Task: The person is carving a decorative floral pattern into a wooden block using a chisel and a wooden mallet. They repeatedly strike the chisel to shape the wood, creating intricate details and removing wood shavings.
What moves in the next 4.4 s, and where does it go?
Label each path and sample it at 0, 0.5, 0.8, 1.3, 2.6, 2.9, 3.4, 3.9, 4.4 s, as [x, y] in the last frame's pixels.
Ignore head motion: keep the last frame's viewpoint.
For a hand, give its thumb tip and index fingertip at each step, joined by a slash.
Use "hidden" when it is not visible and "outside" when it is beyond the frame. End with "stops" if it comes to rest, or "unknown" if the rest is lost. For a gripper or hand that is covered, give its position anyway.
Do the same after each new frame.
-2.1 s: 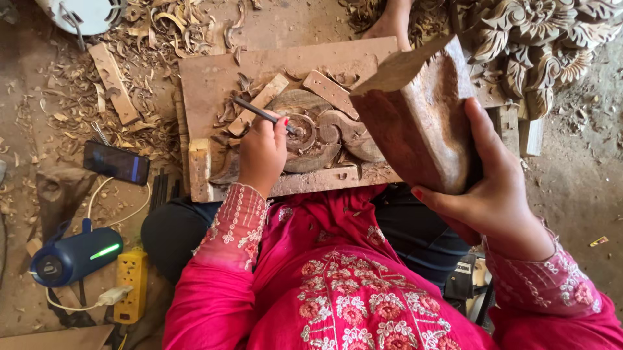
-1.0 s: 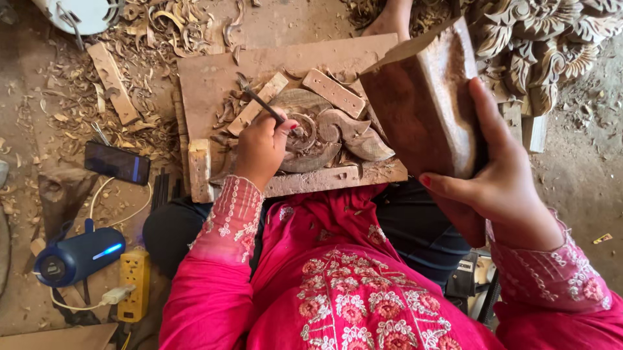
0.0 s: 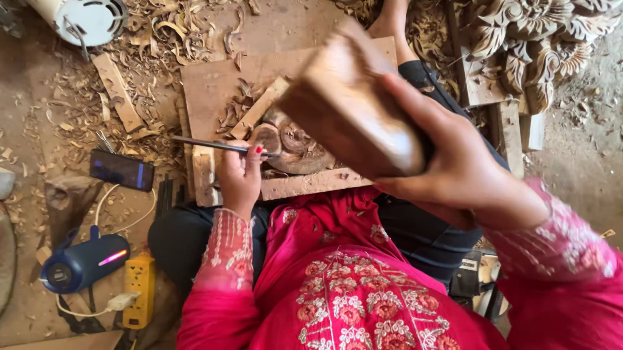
wooden mallet: [355, 107] [411, 106] [422, 96] [354, 115] [278, 90] [361, 135] [417, 179] [352, 248] [430, 192]
thin grey metal chisel: [224, 146] [274, 118] [282, 119] [240, 147] hidden [259, 180] [305, 191] [264, 180] [304, 143]
left hand: [257, 140]/[251, 140] [297, 126]/[287, 123] [300, 128]/[290, 125] [270, 141]/[267, 140] [299, 132]/[296, 120] [295, 174]/[292, 171] [309, 173]/[306, 171] [287, 152]/[281, 149] [309, 146]/[291, 124]
right hand: [381, 186]/[384, 74] [423, 195]/[464, 76] [404, 200]/[473, 15] [399, 208]/[392, 78] [335, 163]/[270, 59] [401, 205]/[388, 103] [428, 237]/[457, 159] [382, 275]/[384, 247] [422, 236]/[459, 188]

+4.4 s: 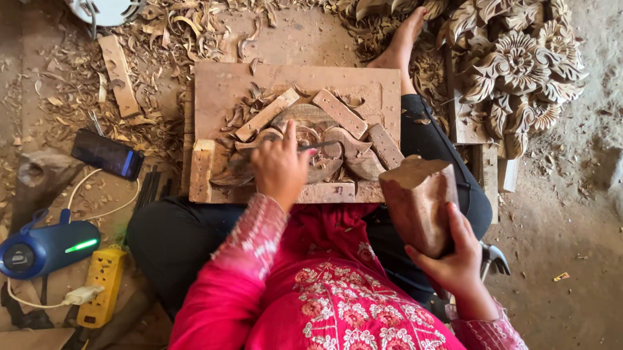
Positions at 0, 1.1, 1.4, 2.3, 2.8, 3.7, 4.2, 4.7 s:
wooden mallet: [422, 206] [382, 189] [381, 190] [379, 188] [379, 188] [337, 115] [300, 50] [272, 68]
thin grey metal chisel: [307, 148] [276, 116] [256, 132] [243, 151] [245, 141] [253, 123] [243, 151] [248, 149]
left hand: [311, 151]/[297, 129] [277, 115]/[275, 116] [275, 131]/[277, 128] [262, 144]/[255, 146] [263, 136]/[255, 137] [271, 123]/[264, 125] [265, 150]/[261, 150] [276, 146]/[269, 148]
right hand: [411, 248]/[449, 204] [381, 230]/[397, 181] [380, 230]/[395, 182] stops

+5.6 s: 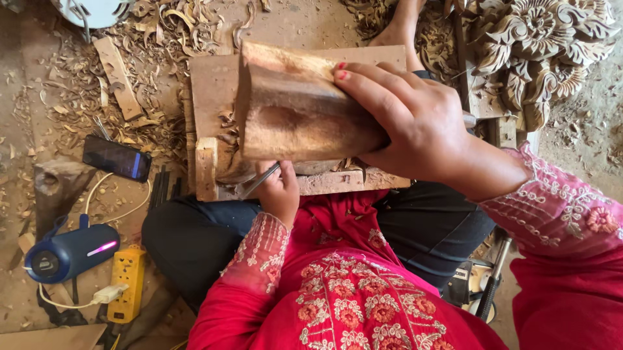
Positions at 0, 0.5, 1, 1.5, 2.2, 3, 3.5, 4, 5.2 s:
wooden mallet: [311, 105] [332, 78] [307, 56] [288, 38] [369, 25] [331, 48] [329, 85] [462, 159] [390, 178]
thin grey metal chisel: [261, 178] [240, 125] [263, 89] [266, 132] [299, 78] [253, 123] [292, 173] hidden hidden
left hand: [287, 163]/[284, 165] [263, 125]/[259, 121] [281, 98]/[275, 96] [277, 124]/[274, 127] [302, 96]/[299, 92] [275, 124]/[266, 126] [312, 166]/[309, 163] [346, 191]/[341, 178] [167, 211]/[166, 204]
right hand: [353, 138]/[344, 71] [363, 126]/[389, 34] unknown

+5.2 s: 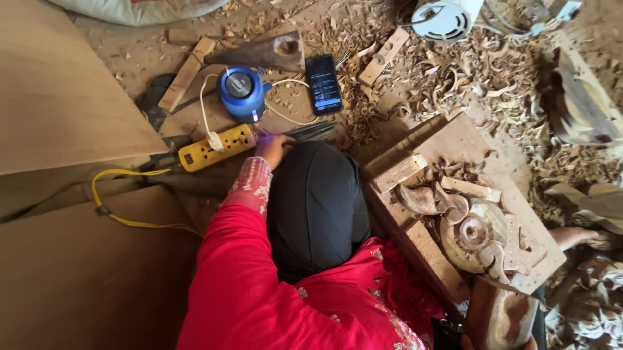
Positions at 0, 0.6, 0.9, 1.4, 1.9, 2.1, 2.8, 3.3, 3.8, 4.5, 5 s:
wooden mallet: [499, 316] [485, 314] [494, 305] [493, 310] [493, 309] [491, 310] outside outside outside outside [489, 303]
dark flat metal chisel: hidden hidden [278, 98] [502, 163] [523, 175] [526, 177] [525, 184] [519, 195] [521, 202] [511, 202] [439, 234]
left hand: [291, 140]/[295, 135] [278, 129]/[275, 128] [278, 125]/[276, 121] [497, 184]/[495, 182] [513, 194]/[511, 188] [514, 195]/[511, 190] [507, 201]/[504, 194] [501, 206]/[504, 198] [501, 213]/[507, 201] [497, 212]/[498, 201] [459, 246]/[464, 237]
right hand: [456, 320]/[528, 309] [452, 326]/[518, 323] [462, 329]/[524, 323] [467, 331]/[528, 325] [468, 333]/[527, 325] [466, 333]/[525, 328] outside outside outside [615, 261]/outside [468, 332]/[527, 322]

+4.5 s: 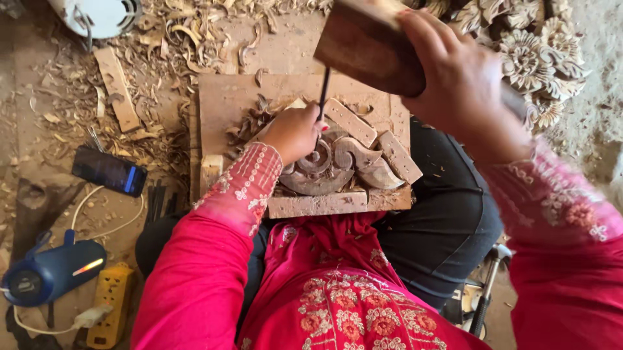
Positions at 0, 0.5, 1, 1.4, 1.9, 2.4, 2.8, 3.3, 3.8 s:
wooden mallet: [375, 51] [385, 195] [383, 198] [397, 221] [397, 221] [397, 221] [397, 221] [397, 221] [395, 210]
dark flat metal chisel: [322, 102] [282, 207] [316, 219] [310, 234] [290, 213] [285, 210] [289, 218] [289, 215] [282, 211]
left hand: [322, 122]/[315, 112] [310, 193]/[301, 187] [327, 202]/[319, 200] [316, 205]/[323, 201] [303, 188]/[295, 192] [302, 185]/[293, 190] [308, 187]/[301, 192] [308, 187]/[301, 189] [304, 183]/[297, 187]
right hand: [400, 89]/[422, 13] [390, 235]/[418, 182] [384, 240]/[414, 188] [409, 262]/[475, 204] unknown

